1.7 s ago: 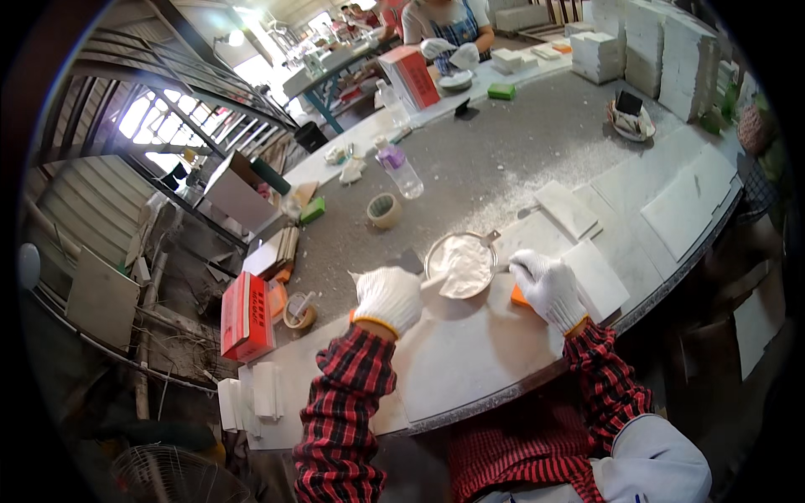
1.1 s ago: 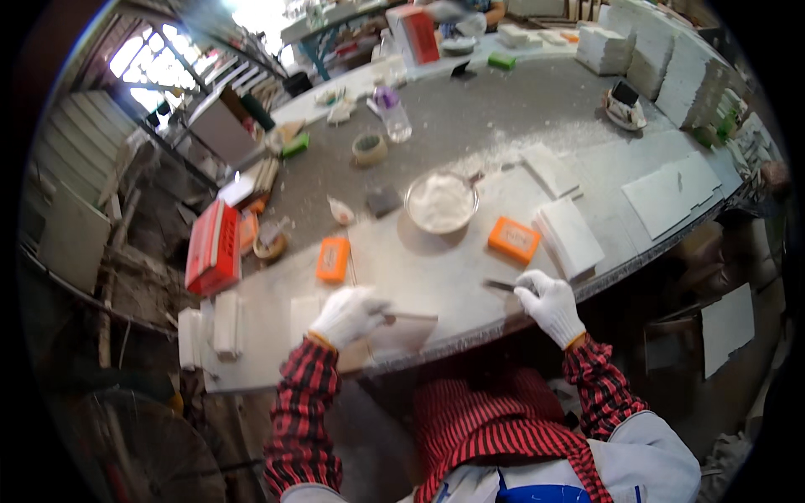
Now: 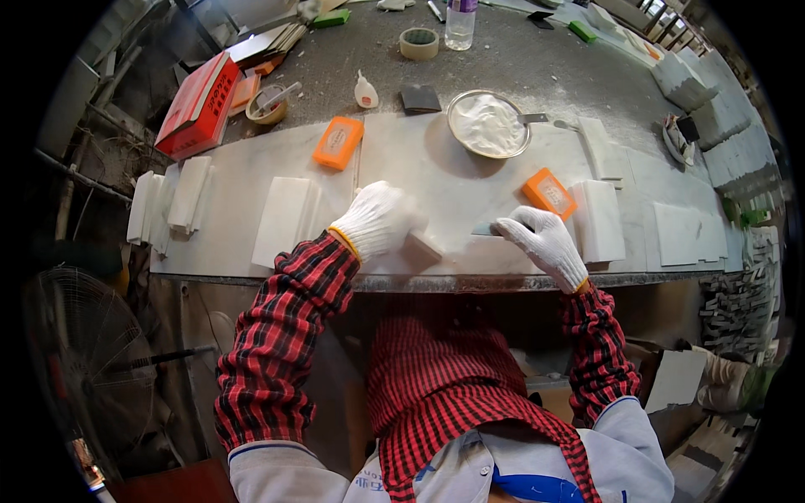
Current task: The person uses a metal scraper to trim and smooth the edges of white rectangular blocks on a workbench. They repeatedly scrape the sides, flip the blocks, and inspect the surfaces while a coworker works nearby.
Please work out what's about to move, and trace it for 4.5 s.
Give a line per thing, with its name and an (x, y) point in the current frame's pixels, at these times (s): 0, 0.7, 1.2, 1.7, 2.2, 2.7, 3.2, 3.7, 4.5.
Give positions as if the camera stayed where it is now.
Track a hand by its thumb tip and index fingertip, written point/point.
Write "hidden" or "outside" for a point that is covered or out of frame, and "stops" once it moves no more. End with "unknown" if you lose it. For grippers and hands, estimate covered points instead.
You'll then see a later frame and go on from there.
white marble tile: (410, 241) (408, 240) (415, 245) (412, 245) (414, 245) (413, 246) (424, 225) (420, 237) (423, 247)
metal scraper blade: (488, 230) (439, 240) (457, 244) (434, 242) (488, 272) (456, 264) (502, 248) (455, 224) (507, 220)
left hand: (394, 230)/(404, 233) (404, 230)/(406, 232) (403, 234)/(406, 234) (401, 232)/(404, 233) (402, 232)/(406, 232) (400, 232)/(404, 231) (423, 231)/(416, 223) (412, 245)/(410, 232) (409, 249)/(419, 242)
right hand: (500, 224)/(502, 232) (443, 236)/(457, 232) (463, 231)/(476, 233) (441, 235)/(454, 230) (492, 263)/(516, 261) (460, 255)/(476, 250) (506, 262)/(495, 267) (466, 240)/(453, 228) (520, 213)/(505, 234)

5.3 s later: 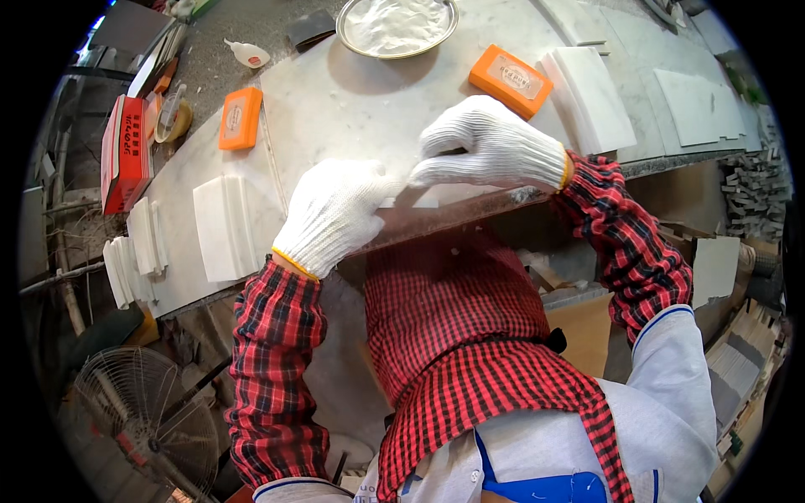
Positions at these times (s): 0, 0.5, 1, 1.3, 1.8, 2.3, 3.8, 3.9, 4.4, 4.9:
white marble tile: (390, 206) (383, 210) (390, 209) (388, 202) (390, 213) (383, 233) (381, 232) (385, 234) (385, 230) (389, 203)
metal scraper blade: (413, 192) (426, 186) (506, 184) (469, 142) (485, 160) (427, 239) (417, 231) (421, 256) (505, 246) (483, 168)
left hand: (377, 204)/(387, 192) (372, 209)/(385, 199) (378, 206)/(386, 191) (423, 184)/(408, 153) (416, 232)/(412, 188) (390, 240)/(403, 209) (393, 241)/(405, 209) (392, 240)/(406, 209) (392, 233)/(403, 207) (403, 204)/(401, 188)
right hand: (418, 182)/(439, 165) (444, 199)/(463, 179) (492, 211)/(510, 192) (481, 191)/(487, 147) (491, 191)/(484, 155) (453, 239)/(443, 223) (443, 233)/(433, 216) (447, 255)/(436, 238) (519, 236)/(503, 225) (482, 168)/(498, 182)

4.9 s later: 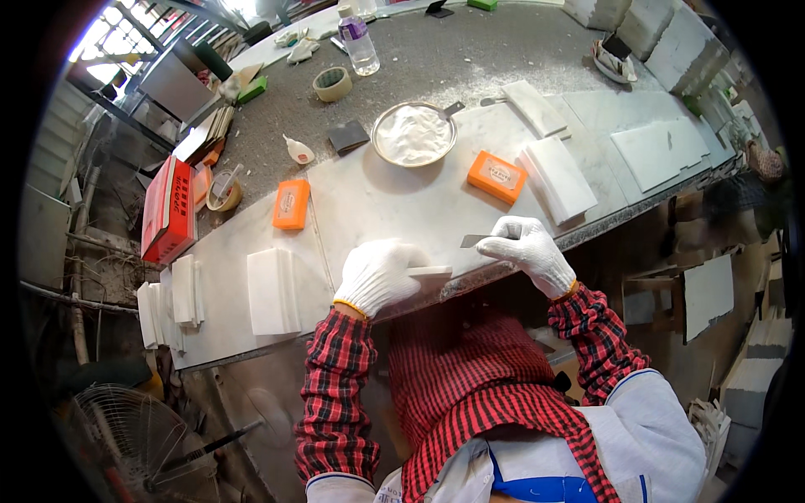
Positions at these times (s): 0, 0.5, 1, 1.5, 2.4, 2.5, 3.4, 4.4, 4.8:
white marble tile: (410, 277) (409, 255) (410, 252) hidden hidden hidden (473, 280) (473, 296) (475, 297)
metal scraper blade: (477, 240) (429, 146) stops
orange sanding block: (497, 176) (497, 176) (485, 176) (427, 233) (425, 236) (433, 237) (538, 294) (524, 308) (523, 298)
left hand: (421, 276)/(419, 266) (415, 266)/(408, 256) (409, 264)/(399, 256) (418, 266)/(405, 262) (418, 268)/(403, 265) (418, 269)/(403, 266) (484, 296)/(484, 262) (462, 305)/(497, 271) (472, 303)/(500, 272)
right hand: (477, 242)/(490, 252) (457, 155)/(439, 132) (484, 198)/(477, 164) (462, 252)/(417, 236) (460, 254)/(412, 243) (466, 252)/(418, 240) (561, 284)/(530, 272) (543, 299)/(519, 290) (523, 297)/(525, 279)

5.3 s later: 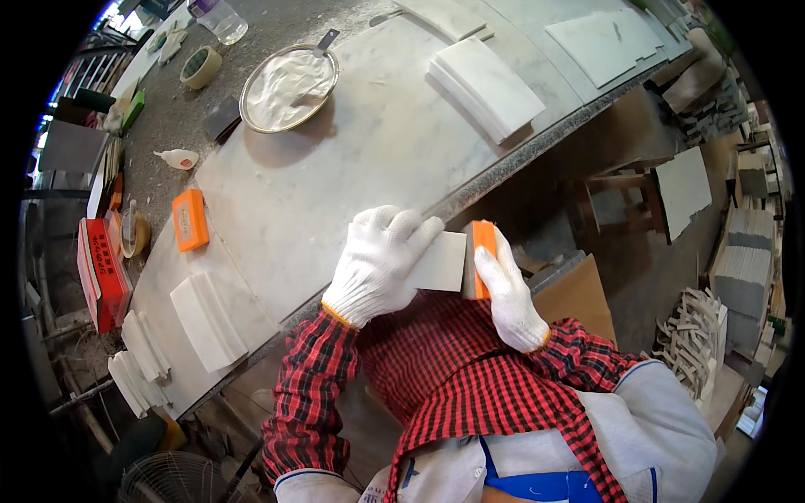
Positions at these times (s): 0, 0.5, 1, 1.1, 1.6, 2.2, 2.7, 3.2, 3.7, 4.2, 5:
white marble tile: (420, 260) (337, 255) (370, 306) (378, 305) (389, 309) (391, 300) (409, 296) (417, 302) (404, 299) (476, 232) (460, 268)
orange sanding block: (481, 260) (493, 244) (380, 172) (385, 177) (374, 156) (380, 153) stops
left hand: (414, 271)/(438, 225) (383, 293)/(337, 194) (364, 325)/(367, 242) (372, 321)/(379, 244) (387, 323)/(404, 264) (418, 320)/(394, 257) (424, 311)/(391, 254) (449, 320)/(421, 251) (389, 302)/(390, 233) (369, 262)/(403, 201) (308, 277)/(329, 217)
right hand: (480, 248)/(473, 228) (488, 242)/(490, 204) (383, 195)/(365, 150) (392, 201)/(375, 151) (375, 178)/(363, 135) (407, 250)/(390, 215) (428, 271)/(413, 226) (417, 208)/(401, 187) (441, 235)/(428, 199) (499, 219)/(467, 215) (472, 238)/(443, 248)

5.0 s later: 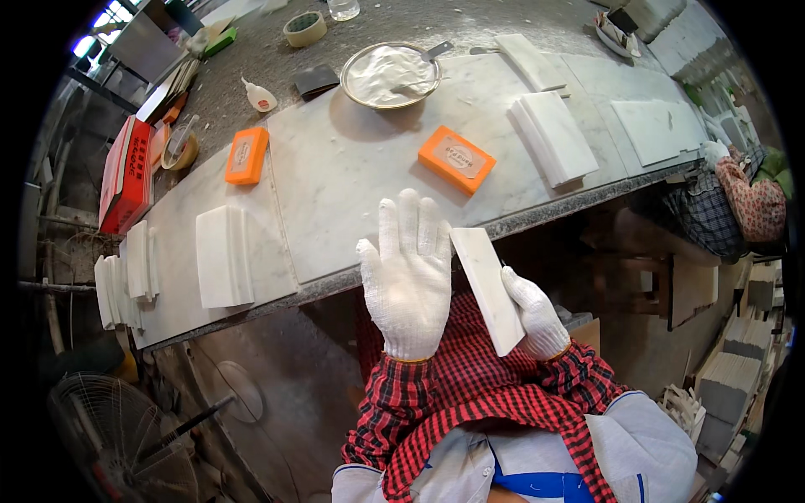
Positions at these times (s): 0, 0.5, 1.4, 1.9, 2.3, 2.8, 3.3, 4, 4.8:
white marble tile: (487, 289) (507, 281) (506, 278) (483, 273) (480, 273) (479, 267) (533, 248) (587, 174) (554, 128)
left hand: (355, 244)/(392, 198) (361, 248)/(390, 205) (380, 252)/(400, 214) (405, 257)/(458, 229) unknown
right hand: (507, 264)/(476, 268) (507, 290)/(455, 296) (492, 291)/(454, 301) (512, 265)/(498, 252) (511, 259)/(500, 236) (501, 280)/(511, 236) (559, 270)/(509, 248) (573, 206)/(594, 164) (544, 155)/(565, 118)

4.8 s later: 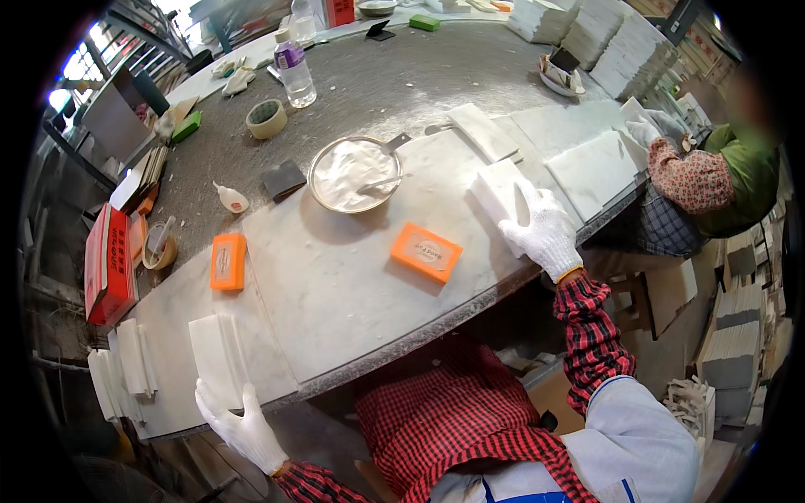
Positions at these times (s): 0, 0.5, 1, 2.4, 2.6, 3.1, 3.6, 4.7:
white marble tile: (214, 362) (216, 365) (345, 366) (439, 375) (442, 369) (432, 356) (412, 361) (394, 345)
left hand: (244, 391)/(198, 380) (249, 385)/(197, 384) (373, 399)/(303, 391) (380, 343)/(417, 325) (384, 350)/(415, 326) (367, 397)/(406, 343) (357, 390)/(384, 342) (309, 375)/(360, 320)
right hand: (506, 224)/(521, 183) (529, 233)/(545, 197) (400, 366)/(384, 318) (449, 315)/(422, 335) (455, 310)/(428, 331) (464, 309)/(437, 334) (426, 394)/(415, 344) (455, 328)/(445, 330)

